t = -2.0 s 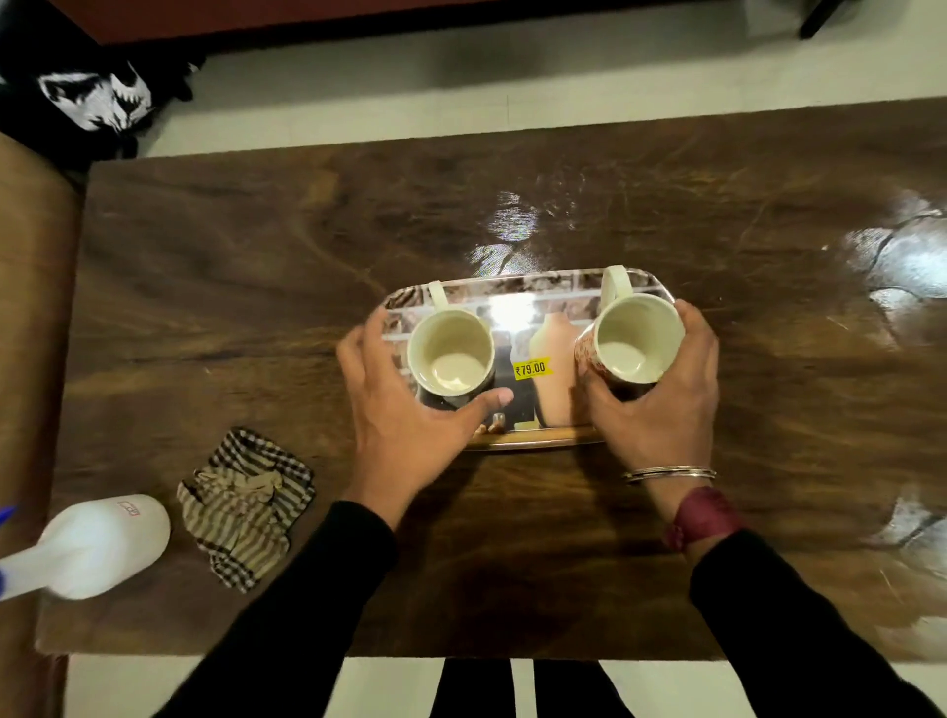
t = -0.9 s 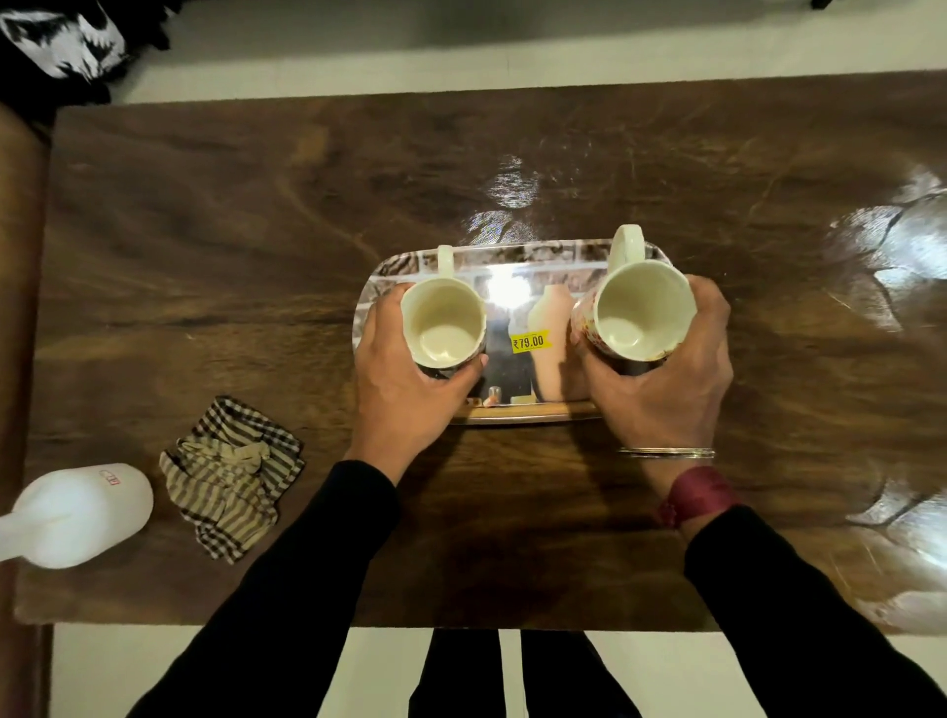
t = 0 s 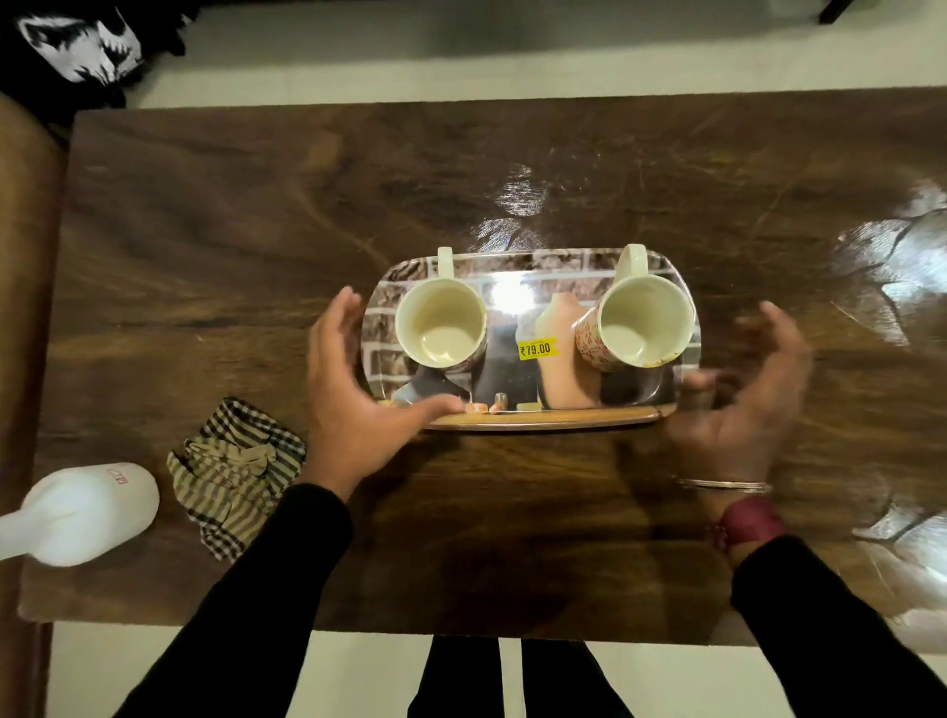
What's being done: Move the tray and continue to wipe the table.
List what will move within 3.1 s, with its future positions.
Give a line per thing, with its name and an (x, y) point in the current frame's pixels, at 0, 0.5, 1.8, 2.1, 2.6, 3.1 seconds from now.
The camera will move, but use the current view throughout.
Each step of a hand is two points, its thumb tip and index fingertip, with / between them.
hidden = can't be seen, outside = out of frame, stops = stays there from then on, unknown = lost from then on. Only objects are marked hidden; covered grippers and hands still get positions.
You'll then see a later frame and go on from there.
shiny rectangular serving tray: (530, 339) (533, 339) (556, 351) (555, 352) (558, 350) (549, 368)
small cream mug: (441, 324) (447, 326) (473, 336) (471, 338) (476, 334) (458, 360)
cream mug with floral pattern: (638, 323) (646, 324) (672, 342) (670, 343) (674, 339) (664, 345)
left hand: (455, 385)/(357, 297) (369, 318)/(364, 347) (396, 327)/(385, 360) (392, 330)/(386, 361) (385, 345)/(385, 374) (371, 351)/(373, 373)
right hand: (697, 347)/(753, 308) (719, 307)/(704, 321) (735, 329)/(724, 335) (738, 328)/(724, 350) (731, 364)/(726, 338) (738, 370)/(752, 354)

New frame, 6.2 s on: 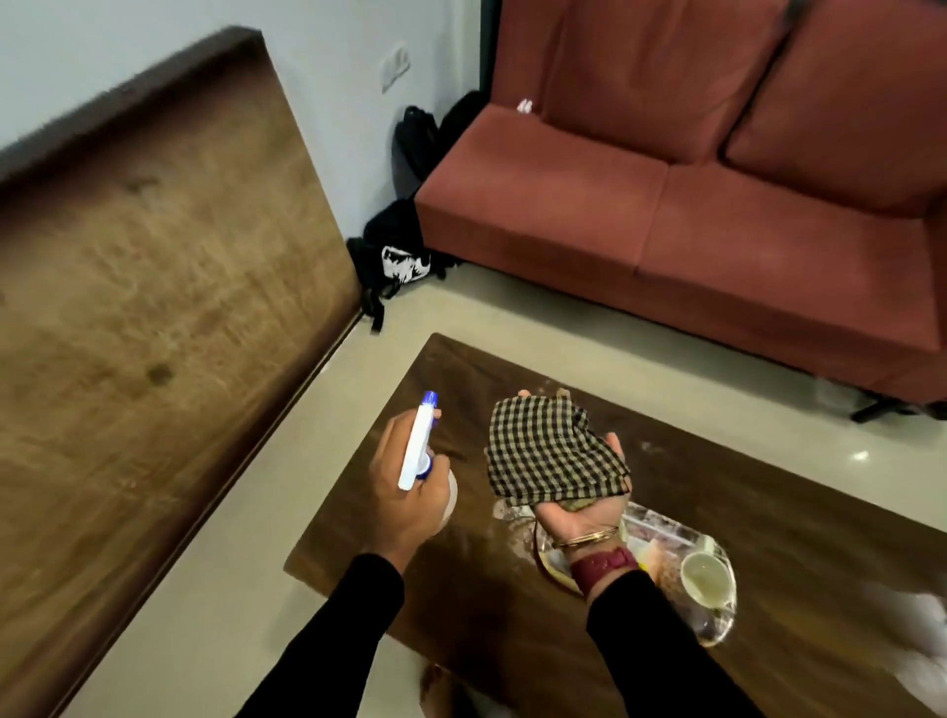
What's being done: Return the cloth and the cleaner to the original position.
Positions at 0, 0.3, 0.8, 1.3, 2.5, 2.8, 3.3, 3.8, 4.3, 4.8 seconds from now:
checkered cloth: hidden (644, 452) (771, 514) outside outside outside outside outside stops
white spray bottle with blue nozzle: (426, 469) (491, 478) (570, 492) outside outside outside outside outside outside outside
left hand: (443, 463)/(420, 419) (511, 458)/(497, 408) (578, 478)/(599, 430) outside outside outside outside outside outside outside

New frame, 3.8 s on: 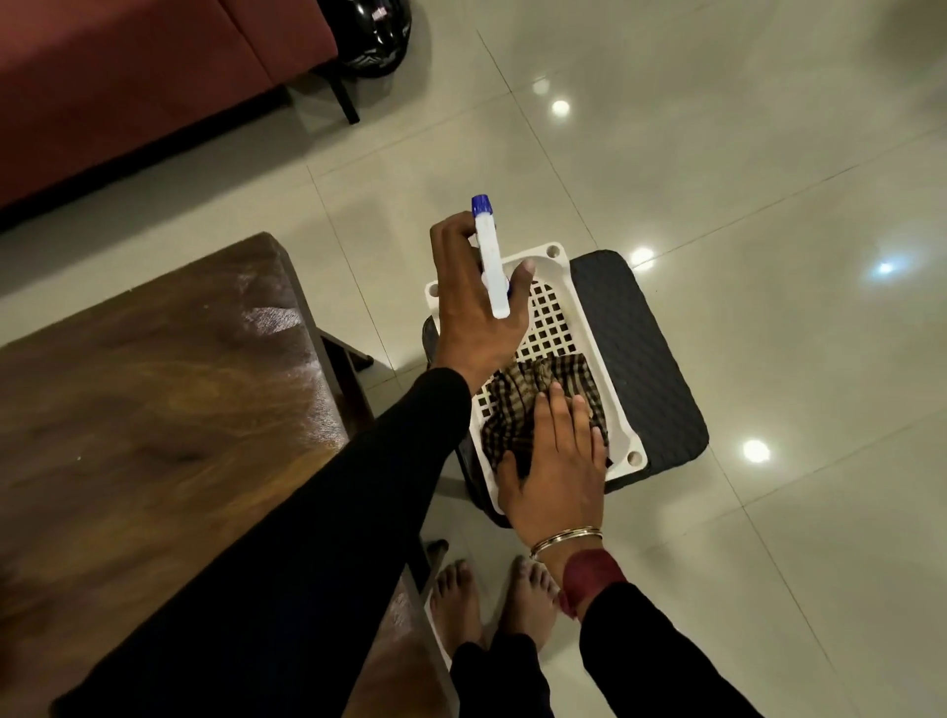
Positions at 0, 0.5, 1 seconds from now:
left hand: (527, 262)/(487, 231) (531, 293)/(476, 218) (528, 317)/(461, 234)

